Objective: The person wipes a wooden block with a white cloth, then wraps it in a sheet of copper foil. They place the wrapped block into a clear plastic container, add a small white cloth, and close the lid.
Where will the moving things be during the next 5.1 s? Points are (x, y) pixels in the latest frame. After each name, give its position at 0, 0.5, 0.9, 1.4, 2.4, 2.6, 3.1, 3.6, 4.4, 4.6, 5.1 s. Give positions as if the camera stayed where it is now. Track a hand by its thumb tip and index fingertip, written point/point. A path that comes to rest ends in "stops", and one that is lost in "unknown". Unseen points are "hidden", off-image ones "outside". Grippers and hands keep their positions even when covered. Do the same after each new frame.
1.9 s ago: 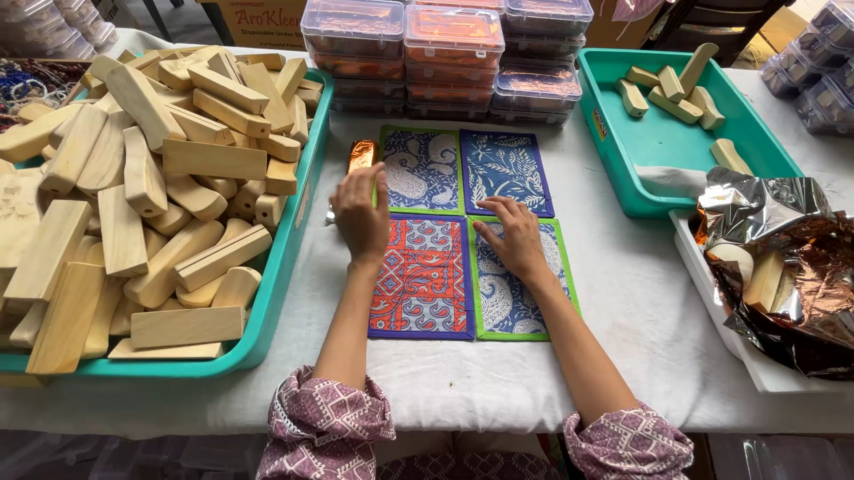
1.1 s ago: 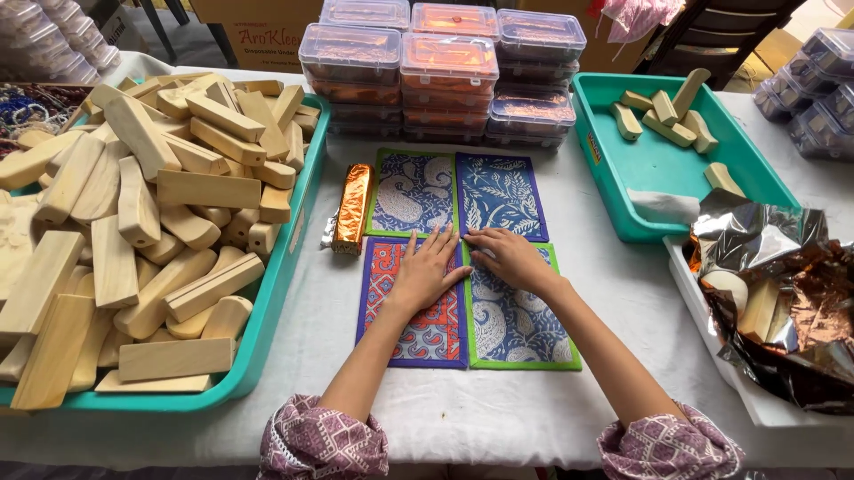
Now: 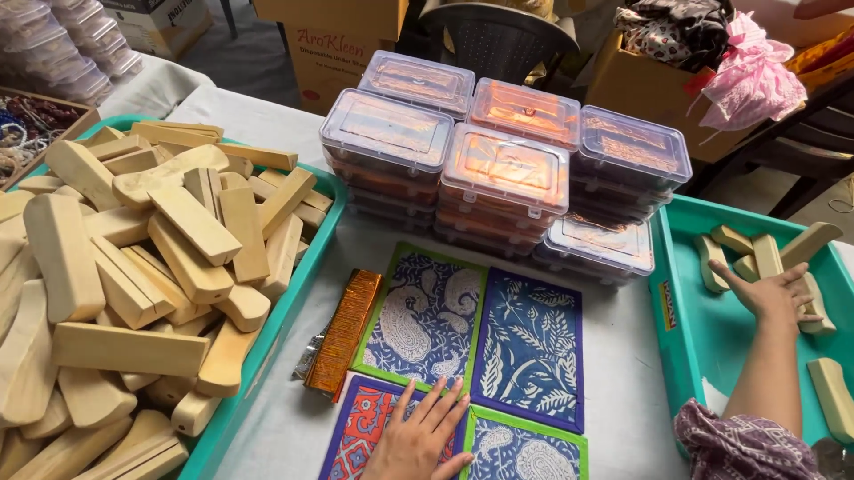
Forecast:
curved wooden block: (749, 268) (697, 245) (667, 241) (456, 298) (452, 307) (434, 306) (433, 319) (433, 255) (496, 343) (493, 345) (450, 297)
curved wooden block: (713, 263) (713, 263) (651, 240) (436, 326) (424, 386) stops
small white cloth: (714, 397) (714, 397) (714, 397) (714, 397) (582, 211) (471, 280) (477, 266) (529, 262) (482, 273) (484, 270) (476, 298)
left hand: (472, 456)/(461, 394) (471, 431)/(460, 373) (472, 390)/(461, 343) (458, 298)/(425, 247) (457, 287)/(454, 263) (453, 285)/(448, 255) (456, 279)/(432, 251) (415, 248)/(406, 250) (500, 307)/(494, 290) (508, 322)/(491, 288) (475, 287)/(436, 227)
right hand: (708, 267)/(809, 267) (678, 261)/(724, 247) (645, 256)/(689, 238) (486, 328)/(486, 279) (603, 203)/(608, 199) (500, 248)/(504, 231) (501, 264)/(495, 257) (567, 252)/(552, 236) (534, 251)/(506, 245) (529, 251)/(508, 248) (490, 263)/(481, 259)

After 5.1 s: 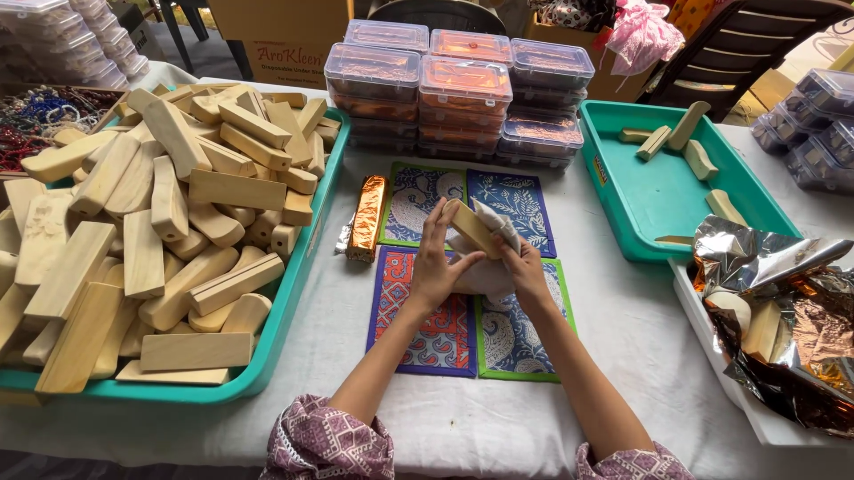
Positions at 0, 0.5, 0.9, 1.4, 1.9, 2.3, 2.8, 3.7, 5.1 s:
curved wooden block: (476, 229) (521, 250) (475, 240) (497, 250) (512, 263) (486, 224) (482, 244) (487, 229) (480, 236)
small white cloth: (491, 256) (527, 219) (493, 243) (512, 229) (521, 221) (485, 252) (502, 243) (485, 253) (495, 261)
left hand: (485, 258)/(449, 200) (506, 287)/(505, 249) (490, 272)/(457, 204) (496, 267)/(483, 248) (515, 300)/(515, 258) (491, 270)/(477, 227) (476, 241)/(458, 223) (497, 272)/(454, 206) (494, 265)/(456, 203)
right hand: (499, 239)/(490, 236) (555, 225)/(536, 224) (491, 244)/(484, 236) (531, 229)/(523, 221) (543, 228)/(524, 223) (499, 238)/(493, 224) (525, 227)/(503, 227) (503, 236)/(495, 221) (502, 236)/(490, 236)

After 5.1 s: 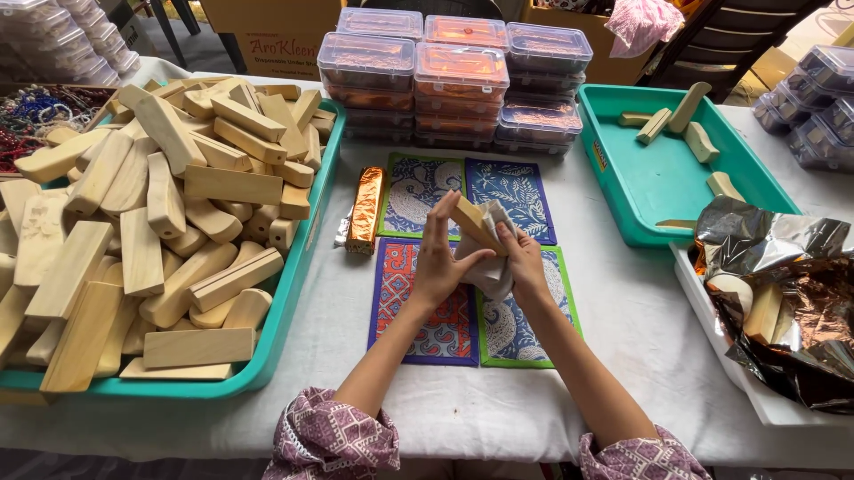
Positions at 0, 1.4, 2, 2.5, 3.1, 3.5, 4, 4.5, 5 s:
curved wooden block: (478, 225) (499, 234) (517, 249) (476, 225) (481, 237) (488, 226) (511, 244) (480, 223) (531, 248)
small white cloth: (494, 251) (518, 226) (504, 223) (487, 248) (498, 241) (508, 224) (503, 218) (506, 234) (529, 205)
left hand: (493, 254)/(452, 193) (481, 244)/(461, 207) (519, 285)/(501, 215) (498, 268)/(455, 194) (477, 233)/(469, 208) (466, 225)/(458, 221) (516, 275)/(498, 219) (479, 246)/(467, 203) (521, 287)/(519, 250)
right hand: (501, 225)/(488, 226) (539, 211)/(521, 212) (535, 215)/(513, 215) (490, 228)/(478, 222) (507, 223)/(498, 220) (543, 214)/(525, 201) (526, 221)/(517, 210) (518, 220)/(507, 217) (556, 208)/(541, 207)

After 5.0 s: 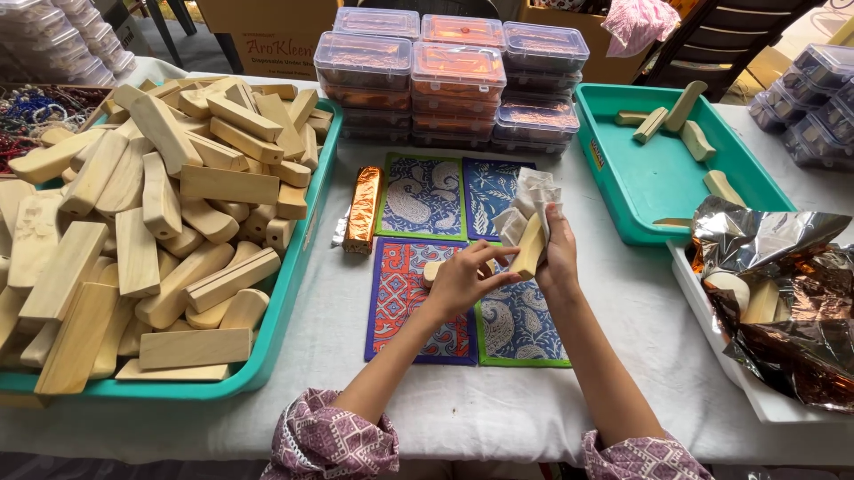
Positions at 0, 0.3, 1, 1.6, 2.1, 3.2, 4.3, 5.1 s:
curved wooden block: (530, 247) (496, 221) (489, 215) (466, 237) (525, 241) (530, 256) (517, 246) (508, 242)
curved wooden block: (435, 271) (443, 270) (470, 267) (458, 260) stops
small white cloth: (528, 204) (489, 246) (517, 216) (493, 224) (520, 219) (543, 213) (537, 218) (503, 224)
left hand: (520, 285)/(518, 249) (505, 265)/(470, 199) (482, 283)/(474, 254) (473, 232)/(462, 224) (516, 289)/(507, 260) (513, 277)/(509, 249) (496, 260)/(489, 247) (506, 271)/(477, 203)
right hand: (555, 206)/(541, 206) (513, 220)/(494, 217) (524, 223)/(525, 211) (515, 221)/(496, 210) (554, 213)/(528, 212) (557, 210)/(549, 208) (564, 210)/(546, 208) (525, 218)/(509, 213)

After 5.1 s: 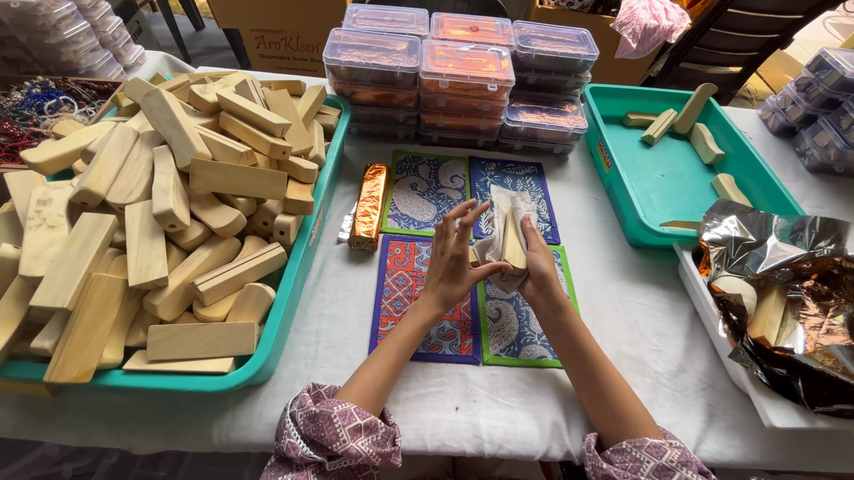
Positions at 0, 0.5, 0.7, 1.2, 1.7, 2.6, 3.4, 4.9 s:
curved wooden block: (512, 241) (469, 226) (488, 225) (536, 251) (501, 228) (516, 236) (477, 216) (456, 215)
small white cloth: (507, 224) (490, 249) (516, 231) (555, 211) (497, 233) (546, 212) (490, 250) (674, 205)
left hand: (510, 270)/(482, 202) (486, 255)/(450, 191) (480, 239)/(460, 195) (520, 290)/(517, 259) (505, 273)/(476, 205) (504, 252)/(480, 231) (492, 250)/(452, 190) (453, 216)/(430, 190)
right hand: (529, 218)/(513, 213) (492, 236)/(484, 231) (525, 218)/(518, 213) (580, 211)/(556, 210) (519, 219)/(493, 220) (587, 214)/(553, 202) (496, 227)/(497, 213) (643, 204)/(670, 198)

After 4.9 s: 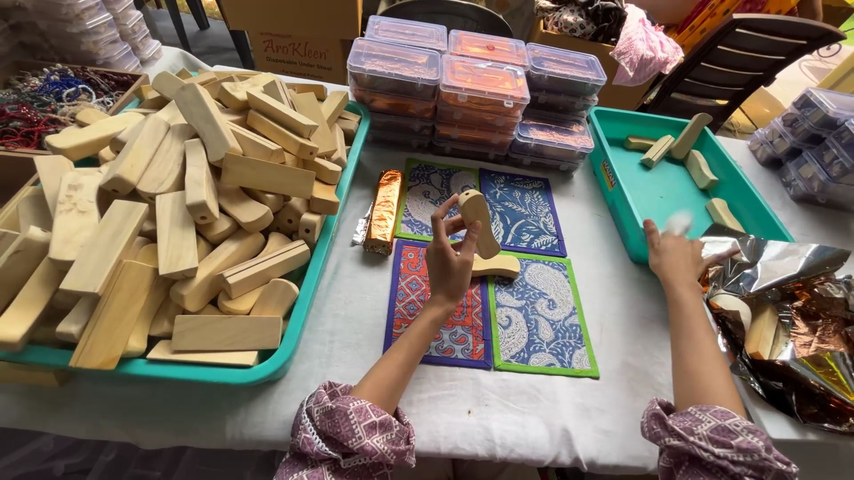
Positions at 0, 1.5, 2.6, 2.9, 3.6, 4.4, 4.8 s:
curved wooden block: (479, 223) (482, 241) (460, 221) (465, 231) (482, 238) (500, 234) (491, 235)
curved wooden block: (494, 265) hidden (517, 234) (518, 233) (502, 243) (523, 234) (515, 245)
small white cloth: (678, 224) (660, 220) stops
left hand: (476, 223)/(455, 198) (491, 251)/(470, 224) (469, 227)/(453, 217) (470, 229)/(463, 218) (486, 247)/(475, 218) (505, 271)/(480, 234) (476, 262)/(455, 220)
right hand: (648, 222)/(672, 218) (487, 268)/(494, 241) (509, 242)/(533, 213) (521, 237)/(518, 217) (493, 251)/(503, 222) (501, 249)/(520, 220) (505, 251)/(521, 213)

